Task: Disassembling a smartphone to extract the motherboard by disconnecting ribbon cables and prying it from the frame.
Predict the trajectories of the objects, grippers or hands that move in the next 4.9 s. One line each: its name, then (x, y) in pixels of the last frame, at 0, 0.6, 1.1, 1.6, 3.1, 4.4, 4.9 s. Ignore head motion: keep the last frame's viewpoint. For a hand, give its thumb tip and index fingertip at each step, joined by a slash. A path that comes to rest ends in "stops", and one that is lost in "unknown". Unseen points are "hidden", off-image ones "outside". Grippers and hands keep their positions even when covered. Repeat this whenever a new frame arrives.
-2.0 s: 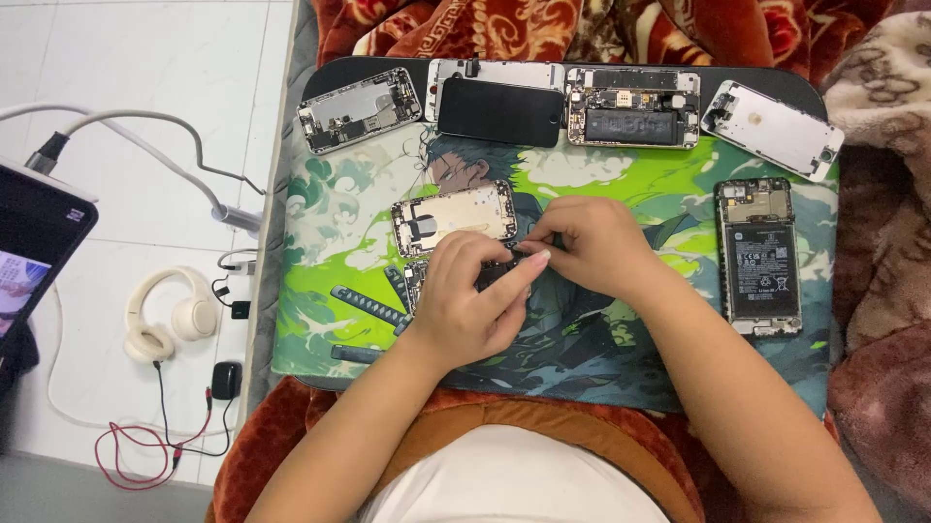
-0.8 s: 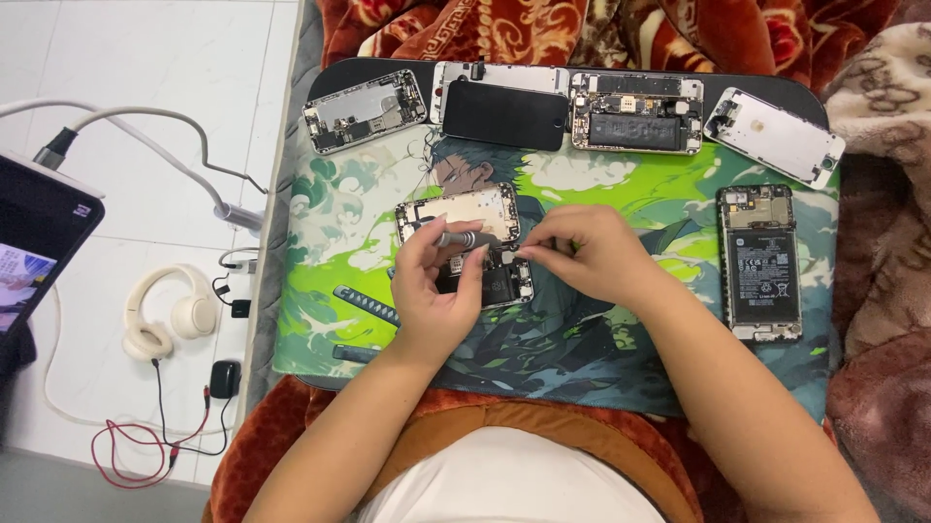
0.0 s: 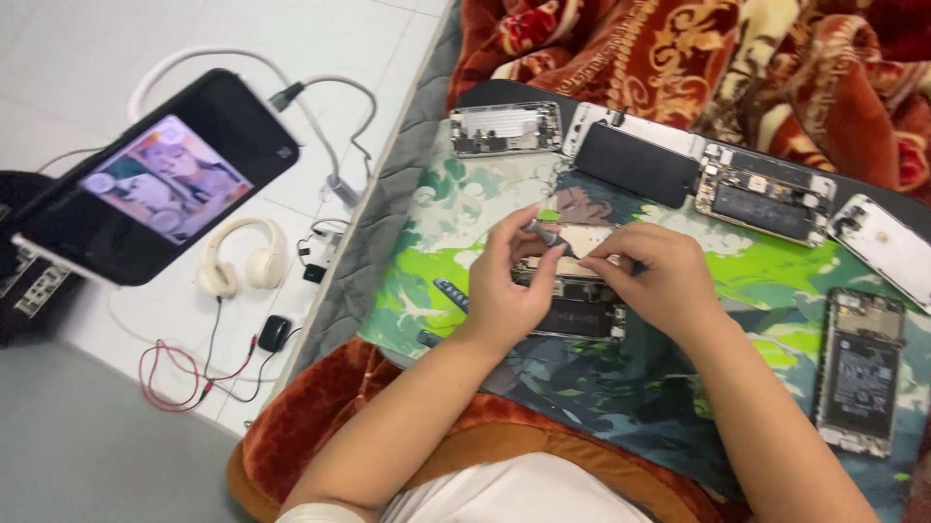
small silver precision screwdriver: (550, 238) (555, 234) (556, 236) (534, 224) (519, 213) (523, 219) (525, 219)
left hand: (559, 249)/(533, 207) (566, 250)/(553, 207) (560, 246)/(554, 208) (534, 228)/(505, 193) (522, 222)/(492, 185) stops
right hand: (598, 257)/(597, 256) (592, 256)/(597, 251) (590, 249)/(588, 246) (594, 239)/(589, 238) (583, 252)/(585, 250) stops

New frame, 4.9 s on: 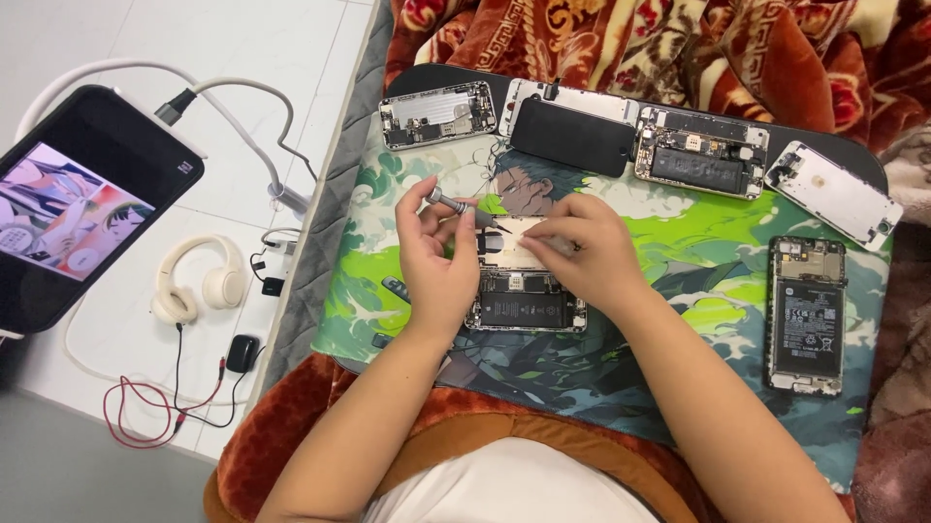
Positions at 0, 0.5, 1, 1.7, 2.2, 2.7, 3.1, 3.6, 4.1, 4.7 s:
small silver precision screwdriver: (465, 211) (507, 219) (506, 221) (508, 231) (522, 233) (516, 239) (501, 229) (485, 222) (491, 225) (572, 280)
left hand: (465, 216)/(431, 180) (515, 231)/(504, 194) (511, 229)/(489, 193) (514, 238)/(510, 209) (522, 240)/(527, 217) (521, 242)/(519, 218) (508, 235)/(487, 200) (495, 231)/(458, 197) (496, 231)/(460, 201) (578, 287)/(583, 257)
right hand: (529, 234)/(529, 234) (570, 198)/(569, 213) (542, 237)/(538, 233) (540, 238)/(538, 232) (538, 236)/(537, 231) (538, 238)/(535, 238) (537, 239)/(535, 240) (540, 239)/(536, 228) (545, 254)/(541, 232) (603, 276)/(615, 272)

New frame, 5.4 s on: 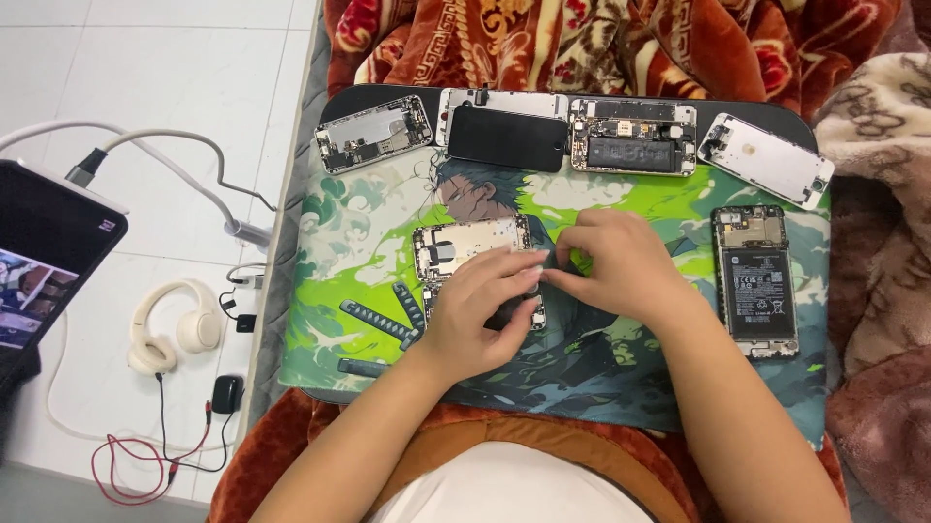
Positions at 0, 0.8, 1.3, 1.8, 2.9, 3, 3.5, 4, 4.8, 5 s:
small silver precision screwdriver: (529, 276) (504, 258) (489, 247) (472, 234) (454, 235) (460, 236) (469, 249) (463, 248) (455, 246) (491, 279)
left hand: (537, 295)/(544, 270) (569, 286)/(559, 281) (501, 260)/(489, 215) (482, 247)/(471, 211) (473, 245)/(439, 210) (478, 247)/(444, 213) (485, 257)/(464, 221) (491, 268)/(491, 242) (473, 261)/(438, 221) (506, 289)/(488, 253)
right hand: (552, 273)/(568, 267) (553, 270)/(569, 264) (548, 272)/(566, 266) (552, 268)/(564, 263) (511, 259)/(500, 248) (505, 261)/(495, 253) (502, 263)/(498, 261) (512, 260)/(514, 259) (542, 247)/(547, 255) (529, 277)/(547, 269)

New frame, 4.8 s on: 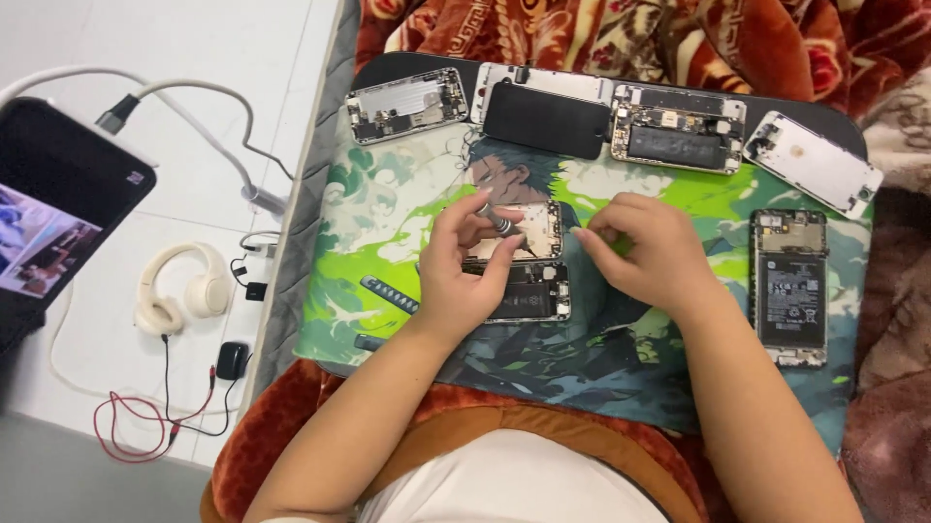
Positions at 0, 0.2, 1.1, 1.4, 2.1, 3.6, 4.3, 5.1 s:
small silver precision screwdriver: (499, 222) (536, 259) (563, 281) (556, 274) (524, 246) hidden hidden hidden
left hand: (516, 240)/(486, 194) (550, 270)/(537, 232) (570, 291)/(580, 265) (566, 285)/(569, 254) (540, 257)/(516, 223) (600, 309)/(598, 301) (595, 295)/(585, 293) (591, 302)/(589, 295)
right hand: (586, 230)/(590, 238) (568, 260)/(589, 253) (570, 262)/(591, 251) (572, 261)/(584, 251) (564, 270)/(559, 267) (579, 271)/(594, 259) stops

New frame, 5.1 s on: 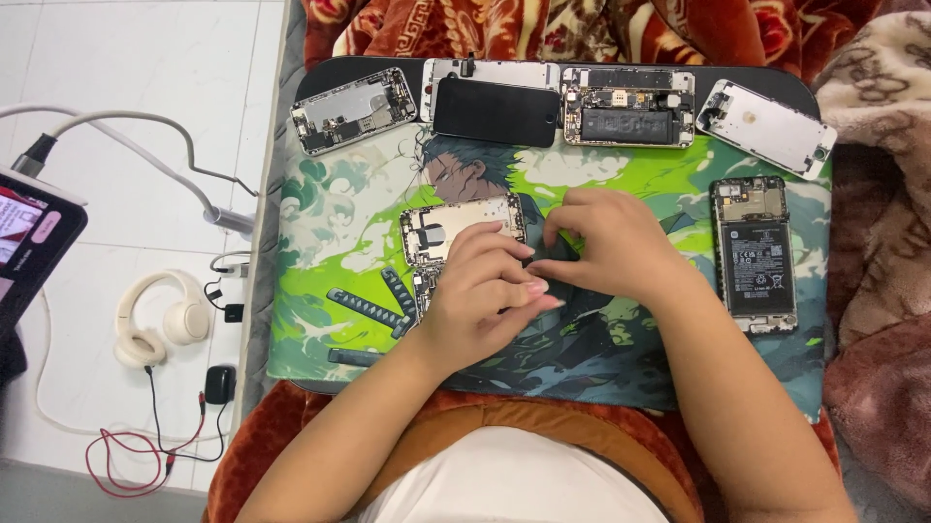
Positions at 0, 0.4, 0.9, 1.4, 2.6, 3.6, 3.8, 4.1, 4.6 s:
small silver precision screwdriver: hidden hidden (446, 217) (469, 233) (476, 242) (485, 250) (490, 253) (484, 250) (474, 245)
left hand: (553, 295)/(549, 289) (526, 284)/(535, 257) (459, 230)/(437, 192) (482, 247)/(455, 204) (491, 256)/(465, 219) (494, 263)/(479, 231) (498, 265)/(488, 235) (508, 278)/(515, 255) (486, 255)/(461, 220)
right hand: (540, 265)/(557, 248) (541, 265)/(552, 250) (537, 246)/(545, 240) (519, 256)/(511, 248) (522, 265)/(517, 252) (524, 268)/(518, 255) (526, 268)/(520, 253) (532, 272)/(534, 258) (534, 263)/(527, 247)

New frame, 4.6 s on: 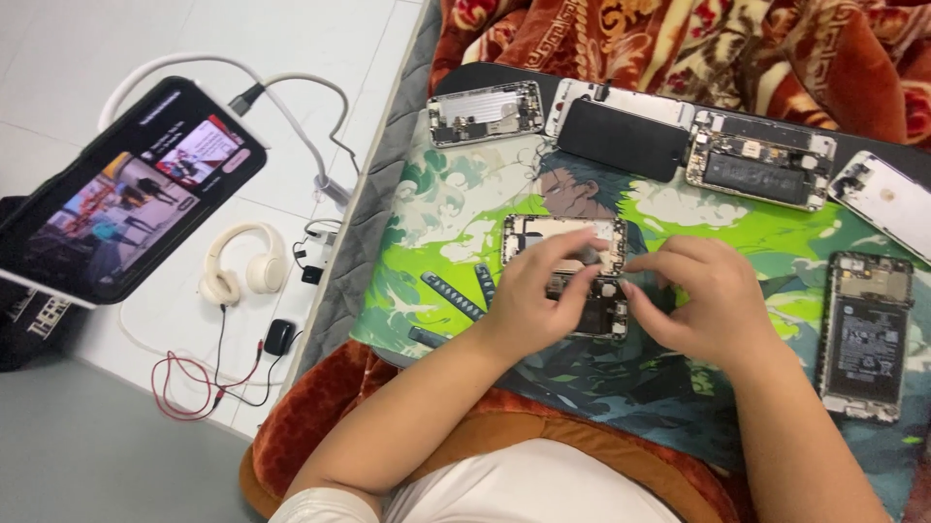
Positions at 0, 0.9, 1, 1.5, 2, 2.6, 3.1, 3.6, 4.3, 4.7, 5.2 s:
small silver precision screwdriver: (589, 257) (617, 298) (619, 299) (625, 306) hidden hidden (536, 248) (296, 240) (295, 236) (319, 235) (547, 238)
left hand: (593, 270)/(587, 231) (622, 307)/(640, 273) (624, 309)/(642, 276) (628, 315)/(654, 289) (650, 337)/(644, 326) (634, 323)/(654, 308) (548, 271)/(528, 222) (313, 255)/(197, 216) (314, 244)/(189, 216) (341, 247)/(232, 209) (550, 248)/(552, 203)
right hand: (636, 289)/(633, 271) (627, 287)/(645, 283) (626, 287)/(642, 282) (633, 292)/(643, 287) (627, 291)/(648, 286) (626, 294)/(645, 283) (616, 295)/(641, 287) (612, 287)/(645, 284) (613, 287)/(645, 284) (613, 289)/(643, 285) (599, 355)/(603, 278)

